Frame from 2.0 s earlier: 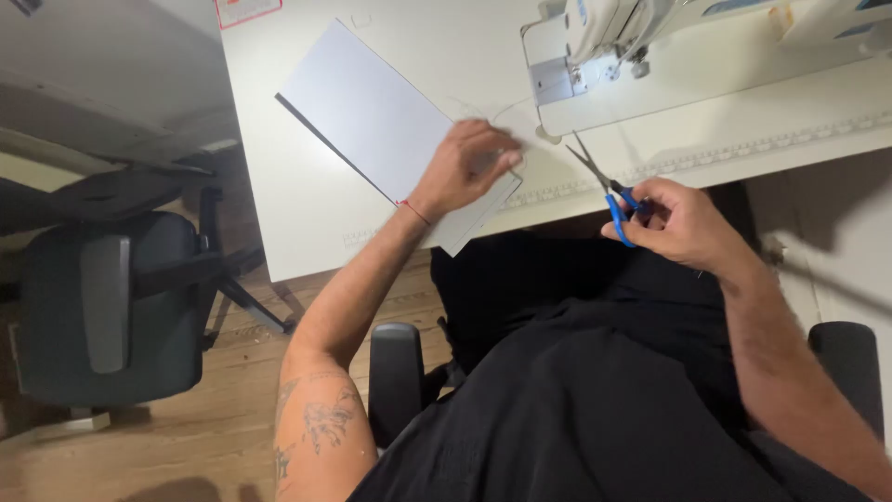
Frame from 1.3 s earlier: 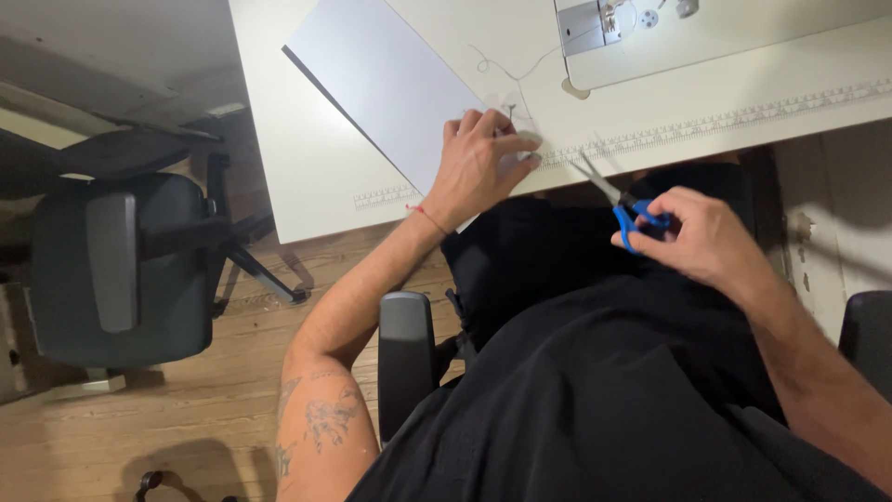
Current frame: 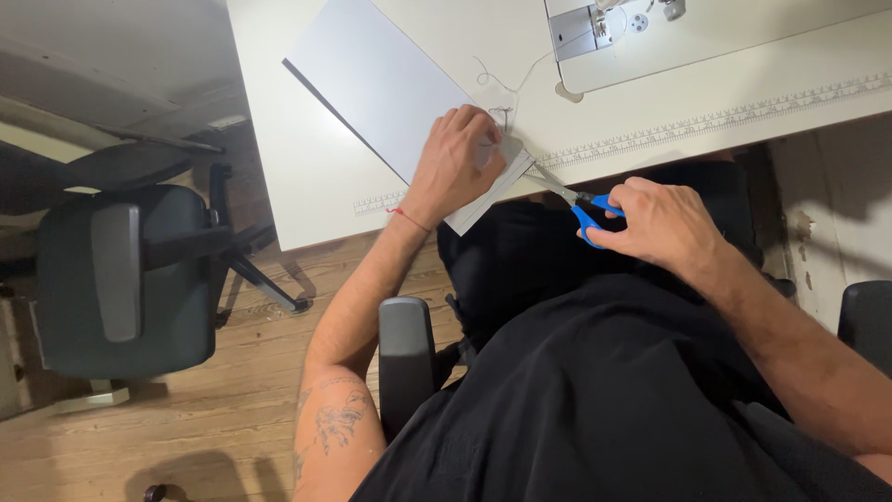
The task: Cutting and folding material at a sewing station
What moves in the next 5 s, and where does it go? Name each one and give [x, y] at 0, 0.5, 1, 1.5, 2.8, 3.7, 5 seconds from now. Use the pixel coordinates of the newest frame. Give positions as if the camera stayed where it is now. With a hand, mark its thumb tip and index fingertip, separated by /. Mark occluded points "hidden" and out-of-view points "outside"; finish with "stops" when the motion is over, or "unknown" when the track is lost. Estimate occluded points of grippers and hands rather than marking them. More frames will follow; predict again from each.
blue-handled scissors: [577, 199] [575, 193] [593, 183] [577, 184] [569, 178] [562, 180] [522, 221]
black and white sewn fabric piece: [404, 109] [402, 106] [399, 106] [400, 105] [396, 109] [399, 108] [425, 114]
left hand: [498, 154]/[494, 142] [518, 153]/[512, 153] [519, 150]/[512, 148] [518, 150]/[511, 149] [516, 151]/[510, 152] [514, 159]/[511, 159] outside
right hand: [585, 234]/[618, 218] [587, 225]/[617, 204] [611, 215]/[640, 195] [601, 209]/[626, 191] [587, 205]/[619, 190] [576, 211]/[598, 202] [545, 252]/[534, 188]

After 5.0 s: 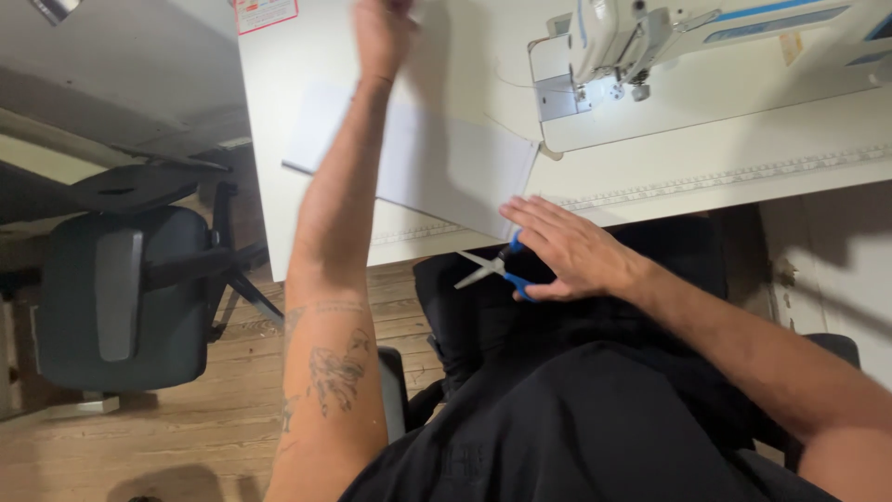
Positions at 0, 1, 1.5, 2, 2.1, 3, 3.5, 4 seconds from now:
blue-handled scissors: [500, 265] [813, 144] [832, 156] stops
black and white sewn fabric piece: [415, 159] [440, 202] [568, 350] [631, 326] [639, 332] [640, 390] [583, 299] [629, 370]
left hand: [408, 21]/[404, 10] [510, 241]/[508, 229] [664, 273]/[606, 263] [603, 304]/[583, 273] [620, 301]/[581, 292] [607, 394]/[574, 344] [502, 344]/[488, 354] [596, 442]/[583, 392]
right hand: [523, 294]/[515, 233] [840, 171]/[850, 158] [600, 331]/[626, 237] [745, 293]/[716, 281] [745, 280]/[710, 270] [644, 347]/[616, 313] [601, 228]/[614, 231] [697, 314]/[711, 268]

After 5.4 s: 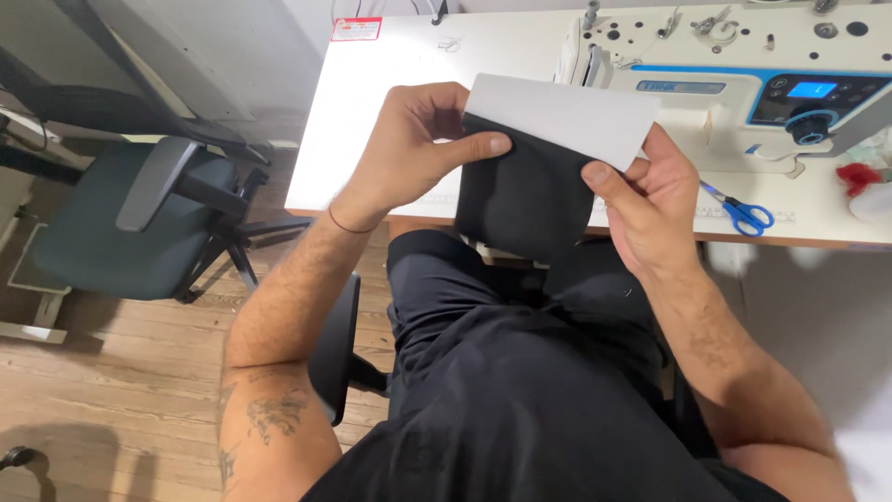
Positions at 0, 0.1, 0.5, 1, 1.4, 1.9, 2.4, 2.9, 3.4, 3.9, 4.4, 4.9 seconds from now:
blue-handled scissors: [733, 208] [733, 208] [733, 208] [733, 208] [733, 208] [733, 208] [733, 208] [733, 208] [733, 208] [733, 208] [733, 208] [764, 201]
black and white sewn fabric piece: [544, 146] [555, 149] [577, 216] [559, 236] [584, 256] [528, 222] [530, 195] [525, 181] [533, 178] [536, 173] [544, 164] [541, 159]
left hand: [506, 143]/[486, 140] [513, 152]/[524, 114] [565, 211]/[579, 199] [570, 201]/[521, 205] [580, 215]/[529, 220] [520, 181]/[513, 189] [538, 168]/[526, 164] [504, 163]/[507, 137] [398, 187]/[413, 144] [383, 167]/[380, 172] [535, 192]/[546, 150] [528, 193]/[544, 150]
right hand: [589, 168]/[608, 110] [593, 178]/[619, 112] [794, 130]/[784, 113] [582, 207]/[585, 202] [595, 223]/[606, 227] [657, 207]/[700, 185] [537, 224]/[541, 176] [562, 207]/[554, 167] [574, 206]/[566, 176] [546, 225]/[552, 168] [629, 158]/[622, 136] [720, 174]/[714, 162]

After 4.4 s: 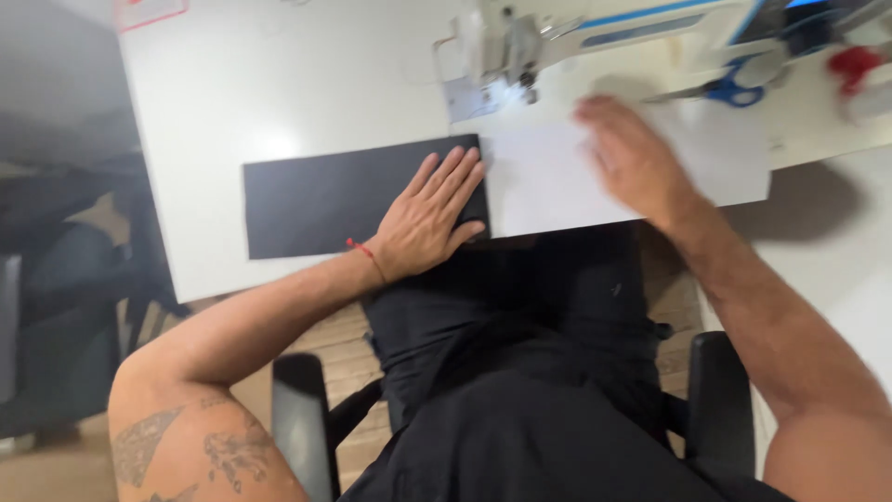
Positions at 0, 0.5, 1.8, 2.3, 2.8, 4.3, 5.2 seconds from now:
blue-handled scissors: [716, 89] [742, 109] [797, 129] stops
black and white sewn fabric piece: [486, 185] [481, 180] [488, 175] [498, 172] [500, 170] [508, 162] [504, 154]
left hand: [485, 225]/[483, 167] [477, 231]/[481, 167] [492, 216]/[488, 150] [502, 211]/[492, 139] [501, 209]/[499, 140] [514, 200]/[505, 132] [510, 193]/[495, 120]
right hand: [589, 142]/[576, 116] [697, 117]/[690, 101] [520, 203]/[518, 144] [508, 201]/[509, 141] [745, 181]/[729, 233] [598, 143]/[599, 105] [504, 184]/[498, 129]

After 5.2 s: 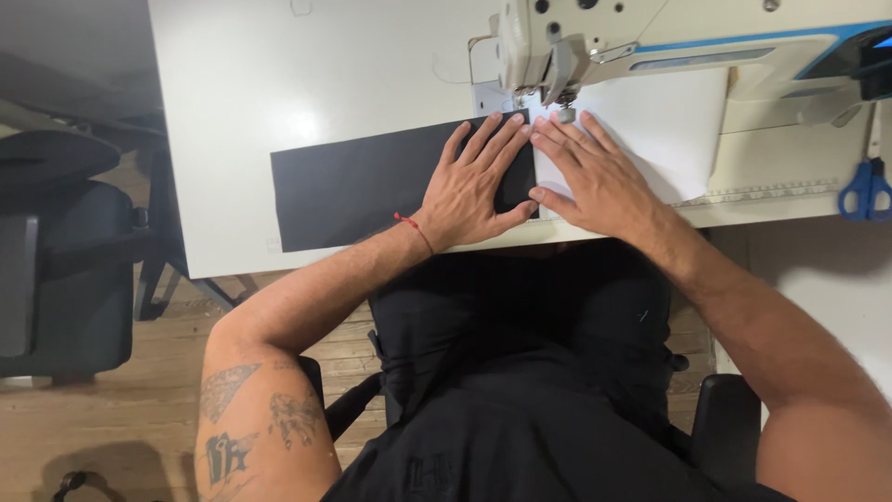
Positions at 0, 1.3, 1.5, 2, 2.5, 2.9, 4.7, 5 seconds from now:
black and white sewn fabric piece: [534, 163] [529, 160] [527, 159] [526, 157] [526, 154] [527, 152] [537, 120] [537, 120]
left hand: [536, 205]/[529, 126] [526, 197]/[522, 133] [524, 199]/[518, 130] [517, 211]/[519, 117] stops

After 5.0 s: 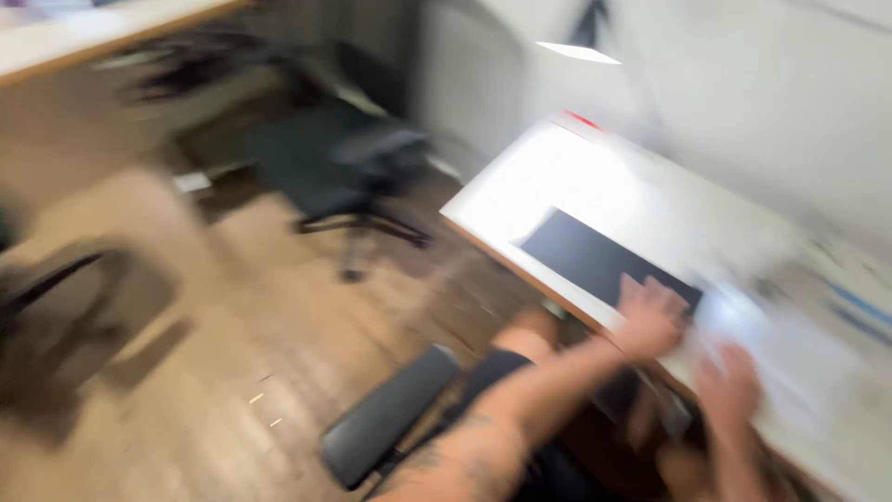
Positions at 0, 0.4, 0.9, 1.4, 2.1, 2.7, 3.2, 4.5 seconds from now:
black and white sewn fabric piece: [693, 310] [693, 310] [693, 310] [693, 310] [693, 310] [693, 310] [707, 328] [709, 321]
left hand: [685, 324]/[682, 308] [694, 350]/[707, 337] [696, 348]/[707, 335] [699, 347]/[711, 334] [701, 348]/[713, 334] [702, 347]/[715, 334] [701, 345]/[714, 329] [701, 338]/[709, 309]
right hand: [708, 359]/[719, 346] [708, 362]/[724, 350] [711, 359]/[725, 348] [713, 359]/[727, 347] [880, 448]/outside [879, 449]/outside [683, 381]/[719, 359] [672, 369]/[706, 343]

